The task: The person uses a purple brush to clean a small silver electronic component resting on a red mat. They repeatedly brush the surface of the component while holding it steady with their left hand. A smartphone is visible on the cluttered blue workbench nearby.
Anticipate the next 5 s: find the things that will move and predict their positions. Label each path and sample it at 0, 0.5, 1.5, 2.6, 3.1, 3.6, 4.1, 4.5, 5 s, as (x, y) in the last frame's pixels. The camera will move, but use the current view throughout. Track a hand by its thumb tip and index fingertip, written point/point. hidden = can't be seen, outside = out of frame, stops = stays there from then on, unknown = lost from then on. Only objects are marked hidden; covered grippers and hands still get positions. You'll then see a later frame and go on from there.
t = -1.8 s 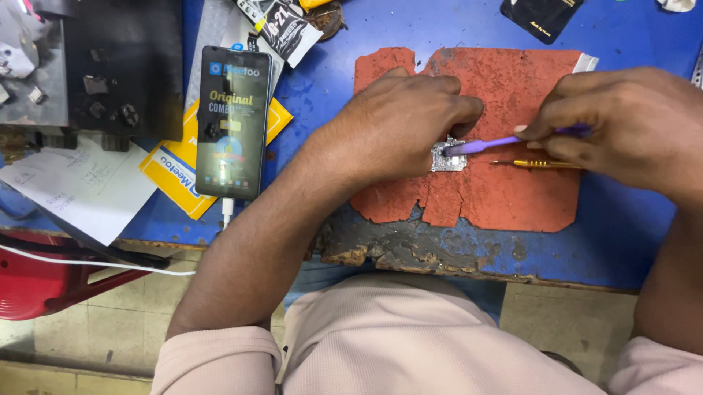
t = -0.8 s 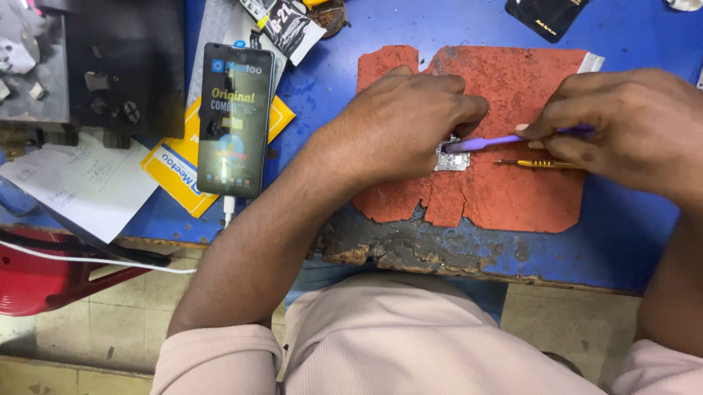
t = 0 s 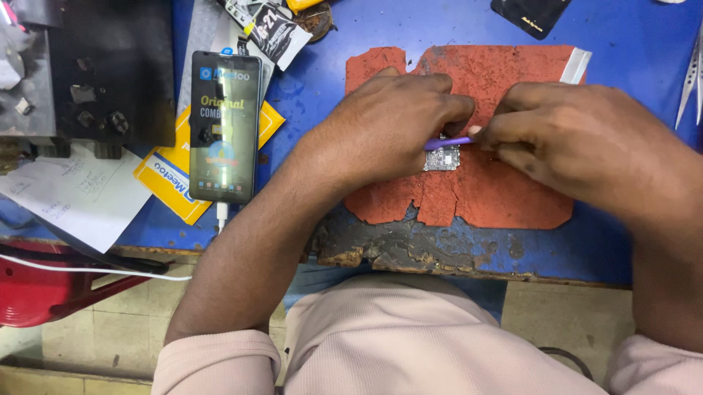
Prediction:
purple brush: (459, 140) (495, 137) (495, 138) (470, 139) (481, 138) (473, 139) (488, 143) (490, 141) (454, 149)
left hand: (448, 145)/(448, 130) (440, 141)/(446, 132) (438, 136)/(445, 131) (442, 139)/(448, 130) (438, 140)/(447, 131) (440, 138)/(446, 130) (440, 142)/(443, 131) (445, 140)/(445, 131) (436, 137)/(450, 123)
right hand: (503, 156)/(489, 140) (530, 139)/(520, 128) (536, 146)/(516, 127) (505, 154)/(490, 138) (517, 151)/(504, 137) (516, 155)/(500, 143) (522, 154)/(516, 147) (535, 147)/(518, 132) (507, 146)/(483, 140)

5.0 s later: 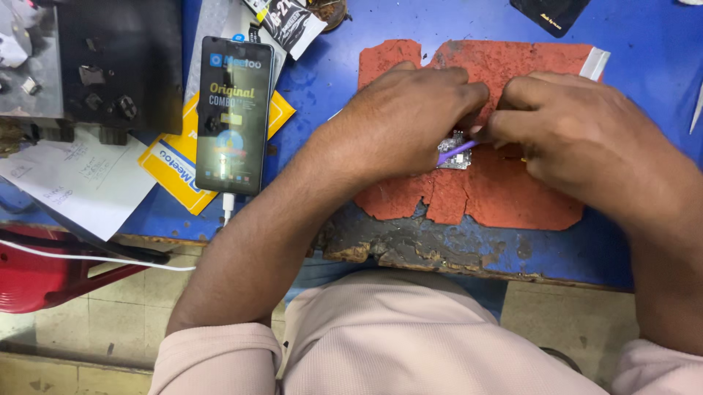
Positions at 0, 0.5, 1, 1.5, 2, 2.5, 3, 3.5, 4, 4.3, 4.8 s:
purple brush: (466, 146) (501, 117) (474, 141) (496, 129) (491, 134) (498, 128) (488, 138) (502, 132) (493, 142) (482, 140) (500, 129)
left hand: (449, 133)/(464, 120) (449, 123)/(457, 114) (451, 136)/(454, 119) (445, 133)/(454, 122) (451, 133)/(454, 123) (450, 138)/(453, 126) stops
right hand: (521, 145)/(497, 137) (544, 116)/(536, 102) (512, 141)/(508, 136) (515, 148)/(526, 121) (526, 138)/(527, 125) (523, 140)/(530, 120) (531, 141)/(524, 129) (542, 133)/(532, 117) (526, 150)/(528, 132) (525, 140)/(518, 134) (516, 145)/(535, 117)

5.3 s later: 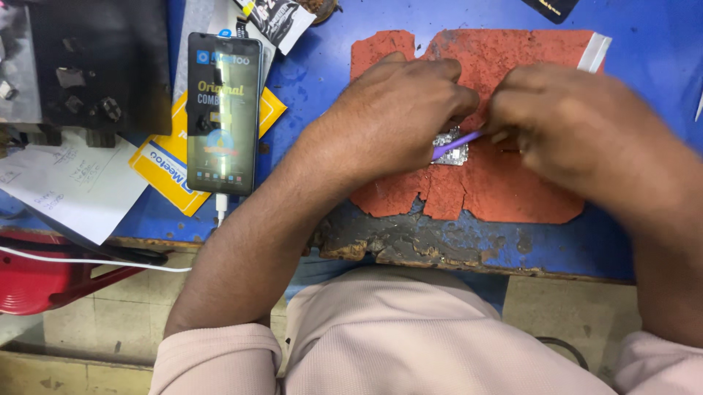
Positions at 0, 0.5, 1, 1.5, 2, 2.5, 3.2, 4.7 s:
purple brush: (467, 138) (491, 122) (466, 135) (503, 123) (468, 138) (505, 124) (492, 129) (507, 141)
small silver circuit board: (445, 147) (445, 147) (445, 146) (443, 148) (446, 146) (443, 147) (444, 149) (448, 165)
left hand: (454, 132)/(455, 123) (448, 136)/(447, 121) (446, 124)/(454, 119) (441, 129)/(447, 121) (449, 127)/(451, 120) (445, 133)/(446, 122) (436, 128)/(444, 121) (437, 138)/(456, 128)
right hand: (508, 133)/(504, 131) (526, 125)/(525, 112) (510, 131)/(497, 126) (515, 129)/(548, 108) (520, 136)/(503, 130) (541, 115)/(531, 112) (538, 135)/(524, 124) (558, 141)/(542, 139)

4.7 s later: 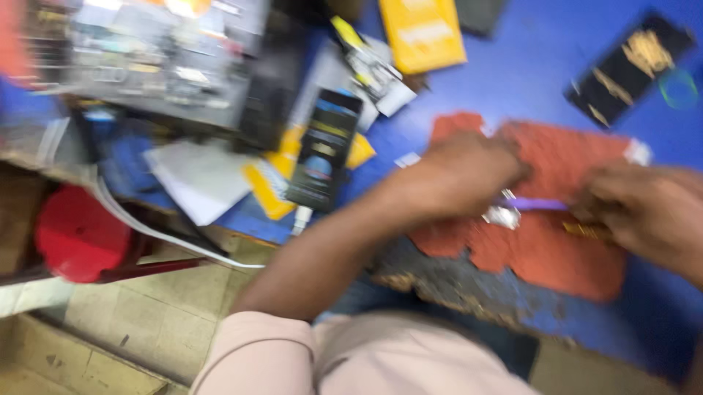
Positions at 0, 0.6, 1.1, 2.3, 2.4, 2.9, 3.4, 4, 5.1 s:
purple brush: (552, 205) (543, 173) (529, 178) (560, 191) (531, 194) (568, 197) (524, 197) (581, 153) hidden
small silver circuit board: (498, 212) (492, 190) (489, 190) (497, 193) (499, 196) (498, 193) (498, 189) (487, 192) (487, 192)
left hand: (493, 187)/(511, 182) (498, 170)/(503, 162) (491, 173)/(512, 166) (495, 177)/(504, 168) (497, 180)/(506, 167) (496, 184)/(501, 173) (501, 189)/(494, 166) (536, 108)/(566, 82) (195, 307)/(206, 285)
right hand: (602, 216)/(586, 211) (551, 171)/(545, 164) (560, 187)/(553, 180) (587, 195)/(587, 191) (574, 201)/(560, 199) (615, 206)/(595, 196) (581, 207)/(555, 199) (609, 154)/(596, 137) unknown

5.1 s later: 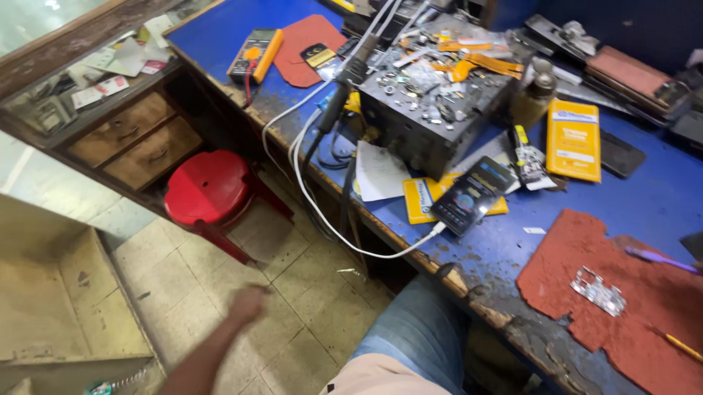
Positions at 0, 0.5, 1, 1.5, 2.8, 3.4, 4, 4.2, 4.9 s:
purple brush: hidden hidden hidden (683, 277) (626, 282) (624, 286) (684, 278) (697, 273) (667, 277)
small silver circuit board: (599, 292) (599, 292) (599, 292) (599, 292) (600, 282) (605, 283) (638, 271) (630, 274) (618, 279)
left hand: (261, 300)/(277, 286) (64, 160)/(71, 95) (151, 152)/(156, 107) (532, 243)/(566, 235) (605, 240)/(629, 230) (606, 245)/(622, 240) (614, 269)/(632, 241) (606, 273)/(629, 245) (595, 259)/(622, 251)

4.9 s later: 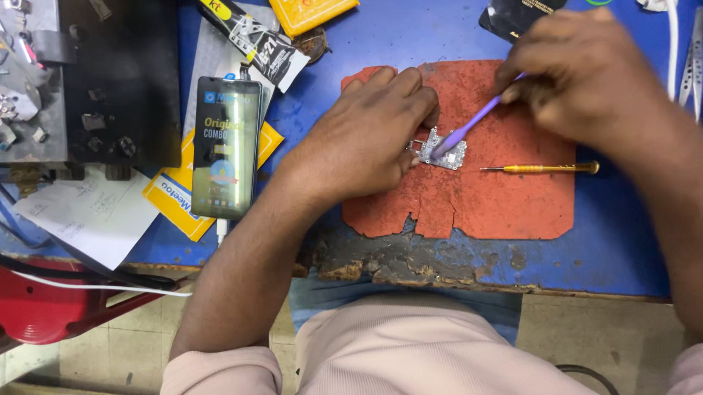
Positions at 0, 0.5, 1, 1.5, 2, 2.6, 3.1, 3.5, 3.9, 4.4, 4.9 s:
purple brush: (485, 110) (487, 104) (466, 122) (473, 120) (489, 104) (480, 109) (483, 106) (469, 123) (484, 107) (473, 119) (470, 118)
left hand: (405, 150)/(423, 123) (402, 149)/(425, 124) (394, 144)/(421, 124) (398, 148)/(424, 120) (399, 147)/(424, 122) (396, 147)/(423, 123) stops
right hand: (507, 101)/(499, 92) (507, 92)/(501, 87) (511, 95)/(497, 97) (510, 91)/(499, 95) (520, 80)/(504, 82) (521, 90)/(506, 86) (519, 89)/(507, 88) (521, 98)/(505, 94) (523, 84)/(507, 86) stops

